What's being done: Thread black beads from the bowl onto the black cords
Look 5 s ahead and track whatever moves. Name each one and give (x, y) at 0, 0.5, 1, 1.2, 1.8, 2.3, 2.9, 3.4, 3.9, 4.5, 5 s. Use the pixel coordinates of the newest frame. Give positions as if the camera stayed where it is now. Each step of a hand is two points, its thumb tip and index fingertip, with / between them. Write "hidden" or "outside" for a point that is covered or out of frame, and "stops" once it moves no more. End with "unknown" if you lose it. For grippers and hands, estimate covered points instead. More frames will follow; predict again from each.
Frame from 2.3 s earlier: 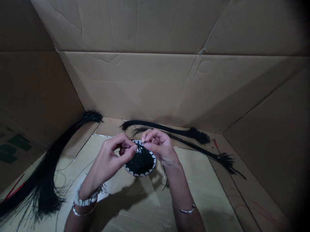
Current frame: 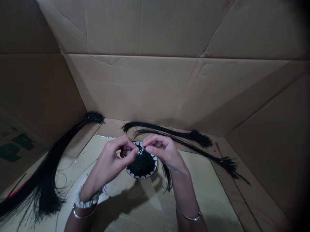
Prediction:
small bunch of black cords: (167, 173) (167, 173) (169, 175) (169, 175) (168, 176) (123, 144) (159, 159) (122, 145) stops
left hand: (138, 149)/(136, 155) (139, 149)/(136, 154) (139, 148)/(136, 154) (141, 148)/(137, 151) (137, 144)/(139, 145) (133, 142)/(133, 145) (131, 142)/(131, 146) (132, 141)/(132, 145) (133, 140)/(133, 144) stops
right hand: (144, 148)/(144, 144) (143, 148)/(143, 146) (142, 146)/(141, 145) (141, 146)/(142, 148) (141, 146)/(141, 148) (136, 139)/(133, 138) (134, 148)/(135, 148) (141, 136)/(139, 135) (141, 141)/(142, 137) (140, 143)/(143, 139) (140, 143)/(142, 139)

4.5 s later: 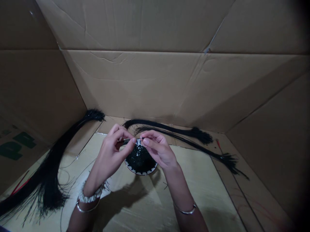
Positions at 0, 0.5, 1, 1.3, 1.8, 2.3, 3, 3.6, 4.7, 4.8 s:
small bunch of black cords: (124, 142) (125, 142) (125, 143) (125, 143) (126, 141) (125, 141) (162, 156) (164, 158) (124, 143) (124, 143)
left hand: (137, 137)/(135, 142) (137, 138)/(135, 143) (137, 139)/(136, 144) (138, 140)/(136, 145) (138, 141)/(136, 140) (136, 141)/(136, 141) (128, 137)/(129, 139) (128, 137)/(129, 139) (135, 140)/(136, 142) (136, 140)/(137, 141)
right hand: (142, 141)/(145, 136) (142, 141)/(144, 136) (141, 141)/(142, 137) (141, 141)/(142, 137) (140, 140)/(139, 142) (140, 140)/(138, 141) (137, 154)/(136, 146) (138, 144)/(137, 145) (147, 139)/(145, 136) (147, 139)/(144, 136)

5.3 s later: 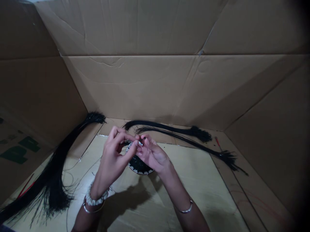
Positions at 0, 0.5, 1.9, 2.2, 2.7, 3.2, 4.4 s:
small bunch of black cords: (125, 144) (125, 144) (123, 144) (123, 144) (124, 144) (126, 142) (163, 158)
right hand: (144, 140)/(143, 138) (143, 140)/(143, 138) (141, 140)/(140, 140) (141, 140)/(141, 140) (140, 141)/(139, 141) (141, 140)/(139, 142) (137, 157)/(135, 145)

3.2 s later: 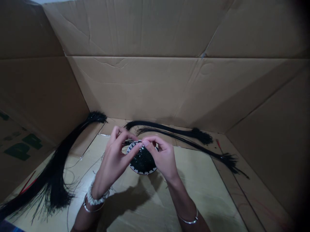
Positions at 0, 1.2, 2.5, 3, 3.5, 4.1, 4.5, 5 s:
small bunch of black cords: (128, 142) (164, 158) (124, 143) stops
left hand: (140, 143)/(138, 140) (133, 141)/(135, 141) (135, 140)/(136, 141) (135, 140)/(137, 142) (135, 141)/(136, 142) (136, 141)/(136, 142) stops
right hand: (143, 140)/(141, 142) (138, 157)/(136, 145) (142, 140)/(144, 138) (143, 141)/(144, 138) (142, 141)/(143, 138) (140, 143)/(142, 140) stops

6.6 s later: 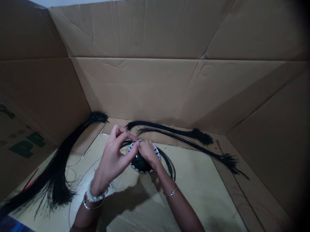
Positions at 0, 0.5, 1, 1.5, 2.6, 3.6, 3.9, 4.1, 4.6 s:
small bunch of black cords: (166, 157) (126, 142) stops
right hand: (136, 144)/(135, 147) (142, 138)/(138, 135) (144, 140)/(142, 136) (143, 140)/(141, 137) (142, 142)/(143, 139) stops

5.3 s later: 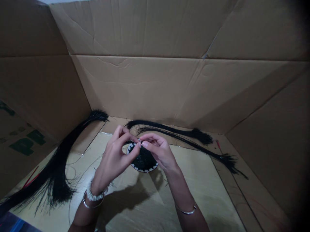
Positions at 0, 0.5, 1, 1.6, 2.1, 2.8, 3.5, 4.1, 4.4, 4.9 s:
small bunch of black cords: (127, 143) (127, 142) (128, 142) (112, 153) (140, 137) (132, 138) (128, 141) (135, 137) (143, 139) (145, 139)
left hand: (139, 143)/(139, 143) (140, 142)/(138, 141) (138, 141)/(139, 142) (148, 143)/(147, 146) (141, 144)/(148, 135) (141, 147)/(149, 138) (136, 141)/(140, 140) (138, 143)/(143, 140) (138, 145)/(145, 140) (140, 146)/(148, 139)
right hand: (141, 142)/(142, 138) (142, 139)/(141, 142) (145, 140)/(144, 144) (150, 142)/(149, 141) (146, 141)/(145, 143) (147, 141)/(145, 142) (143, 145)/(141, 146) (144, 144)/(140, 141) stops

